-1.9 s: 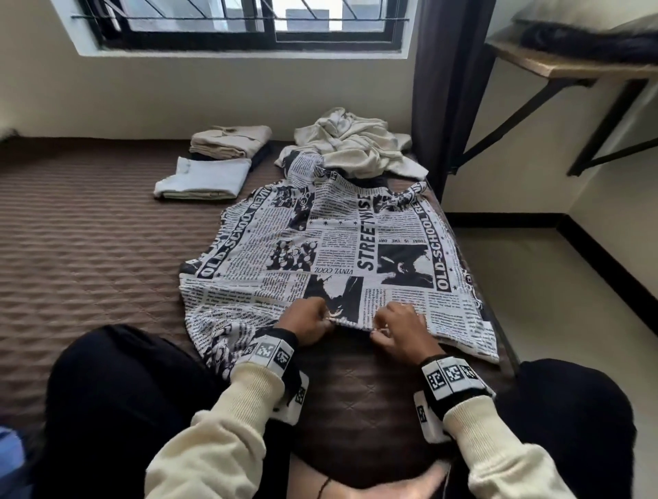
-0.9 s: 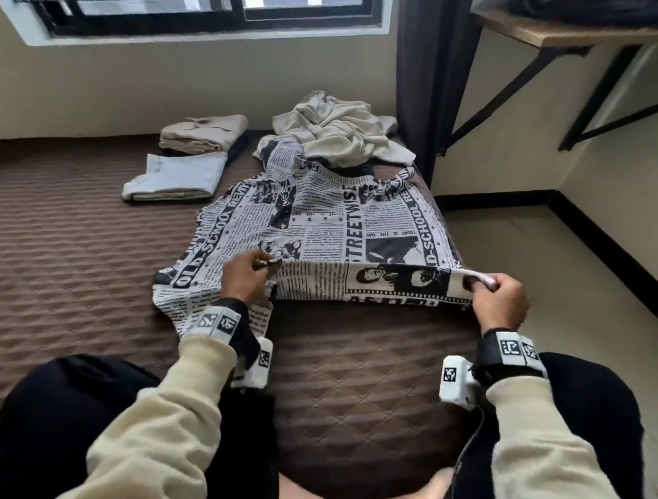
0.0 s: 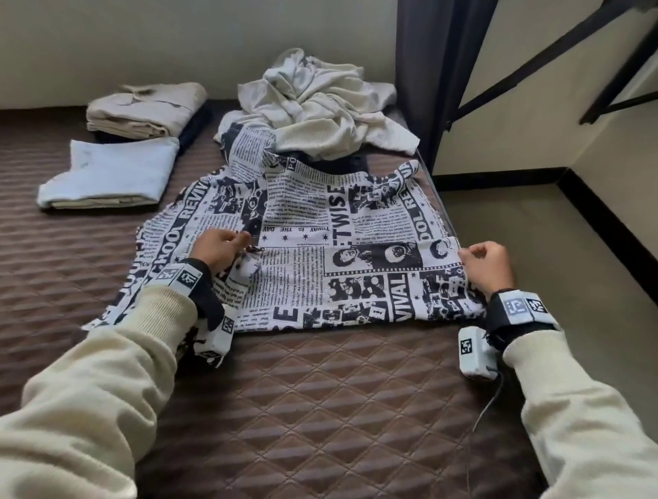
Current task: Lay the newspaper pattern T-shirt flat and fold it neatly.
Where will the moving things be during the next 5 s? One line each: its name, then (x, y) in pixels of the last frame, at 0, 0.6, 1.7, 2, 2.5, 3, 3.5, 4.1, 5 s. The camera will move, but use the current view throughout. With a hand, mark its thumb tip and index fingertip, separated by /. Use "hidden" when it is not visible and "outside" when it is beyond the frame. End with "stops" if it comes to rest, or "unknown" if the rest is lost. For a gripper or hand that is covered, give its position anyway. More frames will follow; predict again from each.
newspaper pattern T-shirt: (300, 252) (288, 256) (264, 252) (251, 271) (269, 261) (245, 261) (246, 245) (269, 254) (264, 205)
left hand: (249, 233)/(247, 247) (128, 326)/(139, 315) (101, 310)/(92, 307) (103, 311)/(97, 301) (114, 332)/(113, 313) (72, 307)/(68, 310) (93, 317)/(82, 303) (87, 328)/(80, 319) (85, 327)/(82, 318)
right hand: (459, 252)/(464, 254) (251, 355)/(248, 320) (198, 200)/(209, 193) (186, 240)/(206, 230) (205, 201)/(216, 206) (186, 183)/(198, 186) (264, 295)/(245, 284) (287, 328)/(261, 325) (238, 249)/(246, 244)

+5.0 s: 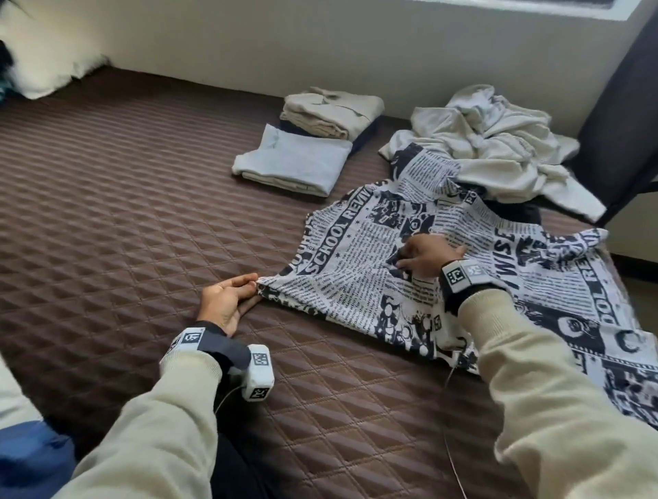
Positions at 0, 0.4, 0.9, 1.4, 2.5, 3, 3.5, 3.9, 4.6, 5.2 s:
newspaper pattern T-shirt: (447, 231) (420, 273) (445, 283) (459, 282) (477, 290) (462, 294) (456, 291) (468, 306) (470, 319) (461, 322)
left hand: (253, 288)/(256, 279) (253, 285)/(255, 275) (254, 286)/(254, 273) (351, 305)/(343, 283) (436, 285)/(444, 287) (451, 202)/(474, 179) (423, 187)/(423, 181) (402, 222)/(432, 220) (369, 330)/(402, 310) (422, 381)/(440, 356)
right hand: (397, 264)/(405, 261) (421, 226)/(424, 229) (353, 332)/(349, 290) (364, 338)/(372, 301) (613, 347)/(631, 355) (594, 234)/(589, 226) (620, 246)/(615, 238) outside outside outside/(636, 394)

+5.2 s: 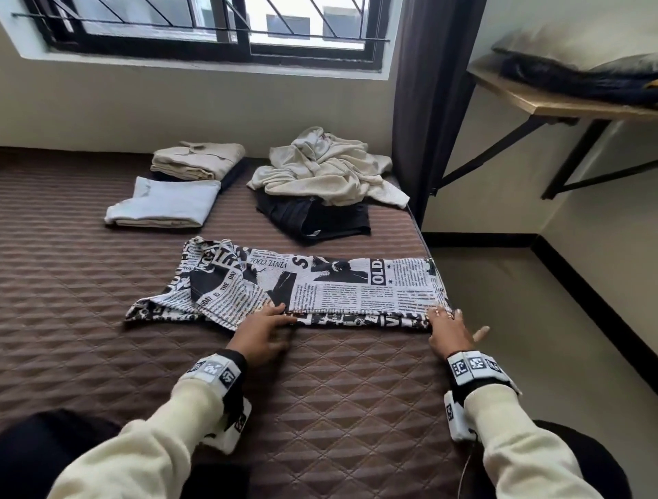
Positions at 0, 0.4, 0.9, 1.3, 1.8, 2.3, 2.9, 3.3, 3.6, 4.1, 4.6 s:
left hand: (286, 341)/(297, 320) (193, 295)/(191, 292) (209, 288)/(199, 295) (224, 291)/(222, 280) (168, 271)/(176, 238) (173, 244)/(184, 237) (158, 264)/(181, 259) (184, 259)/(184, 255) (181, 246)/(176, 254) (230, 253)/(242, 242) (265, 295)/(238, 255)
right hand: (441, 332)/(428, 307) (329, 312)/(319, 299) (257, 342)/(246, 311) (208, 317)/(221, 274) (258, 284)/(233, 269) (253, 271)/(237, 264) (245, 268)/(233, 261) (294, 257)/(297, 267) (299, 254)/(295, 271) (252, 290)/(301, 259) (290, 292)/(304, 262)

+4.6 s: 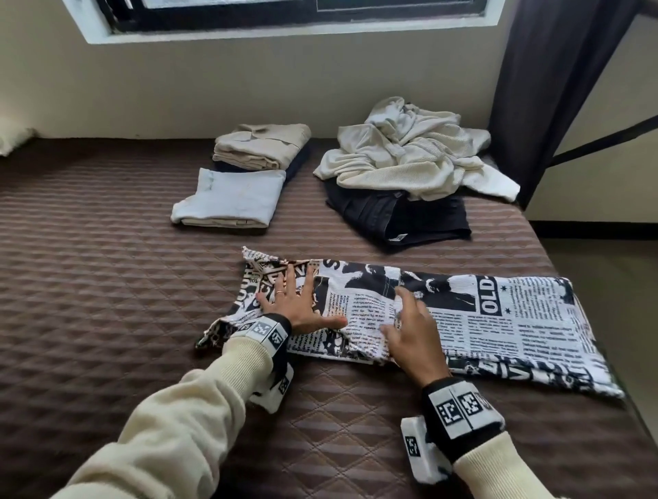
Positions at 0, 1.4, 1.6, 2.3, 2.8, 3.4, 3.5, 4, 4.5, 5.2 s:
newspaper pattern T-shirt: (396, 314) (402, 319) (405, 320) (376, 309) (343, 305) (378, 308) (380, 309) (356, 297) (426, 337) (353, 327)
left hand: (346, 323)/(311, 266) (473, 394)/(474, 352) (473, 392)/(473, 354) (373, 297)/(367, 313) (404, 301)/(379, 306) (384, 312)/(370, 270) (380, 315)/(362, 280) (382, 326)/(378, 312) (413, 318)/(412, 321) (305, 316)/(289, 311)
right hand: (379, 323)/(395, 283) (563, 338)/(587, 347) (565, 335)/(569, 339) (420, 317)/(419, 319) (453, 332)/(464, 313) (458, 326)/(471, 307) (457, 326)/(470, 307) (453, 317)/(467, 323) (462, 275)/(471, 268) (397, 335)/(407, 312)

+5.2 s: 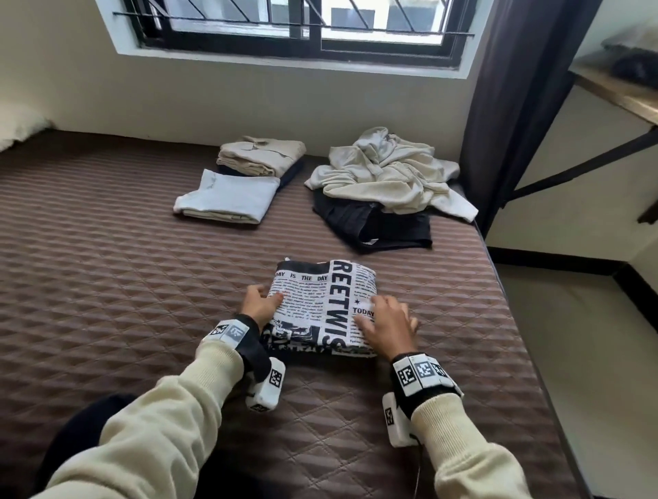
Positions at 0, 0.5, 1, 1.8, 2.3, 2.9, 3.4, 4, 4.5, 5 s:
newspaper pattern T-shirt: (322, 307) (323, 304) (323, 299) (338, 327) (341, 329) (339, 334) (344, 329) (338, 336) stops
left hand: (282, 295)/(270, 292) (323, 329)/(315, 292) (327, 326)/(328, 313) (273, 337)/(279, 341) (304, 326)/(298, 325) (275, 318)/(276, 330) (304, 302)/(296, 311) (289, 329)/(287, 342) (276, 299)/(279, 316) (309, 279)/(305, 270)
right hand: (356, 312)/(367, 297) (332, 315)/(328, 290) (338, 322)/(344, 310) (364, 383)/(341, 355) (379, 345)/(392, 348) (400, 335)/(396, 349) (379, 319)/(383, 323) (391, 337)/(395, 354) (397, 305)/(395, 324) (385, 293)/(386, 290)

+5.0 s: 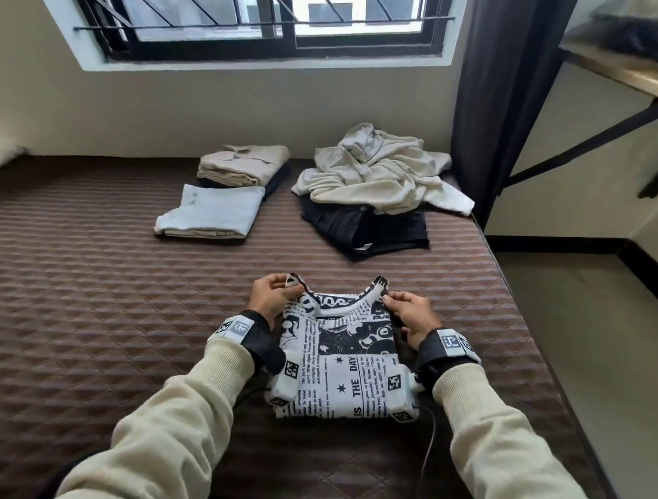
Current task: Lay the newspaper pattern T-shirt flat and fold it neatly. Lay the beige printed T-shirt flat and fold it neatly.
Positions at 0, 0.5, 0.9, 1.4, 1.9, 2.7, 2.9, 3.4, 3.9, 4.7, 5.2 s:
newspaper pattern T-shirt: (337, 353) (337, 352) (338, 352) (374, 377) (326, 316) (207, 185) (210, 200) stops
beige T-shirt: (374, 171) (374, 171) (374, 171) (374, 171) (374, 171) (374, 171) (374, 171) (374, 171) (374, 171) (364, 178) (352, 169)
left hand: (301, 296)/(296, 287) (273, 285)/(286, 302) (302, 335)/(282, 350) (345, 370)/(367, 376) (286, 315)/(302, 310) (182, 186)/(189, 189) (196, 210)/(197, 208) (198, 223)/(200, 228) (302, 214)/(305, 216) (342, 211)/(342, 199) (334, 186)/(344, 165)
right hand: (384, 303)/(385, 300) (385, 297)/(386, 312) (362, 353)/(380, 372) (420, 379)/(393, 368) (354, 318)/(348, 298) (224, 188)/(229, 174) (233, 203)/(234, 189) (253, 210)/(256, 202) (364, 204)/(357, 203) (361, 173)/(363, 172) (366, 158)/(359, 155)

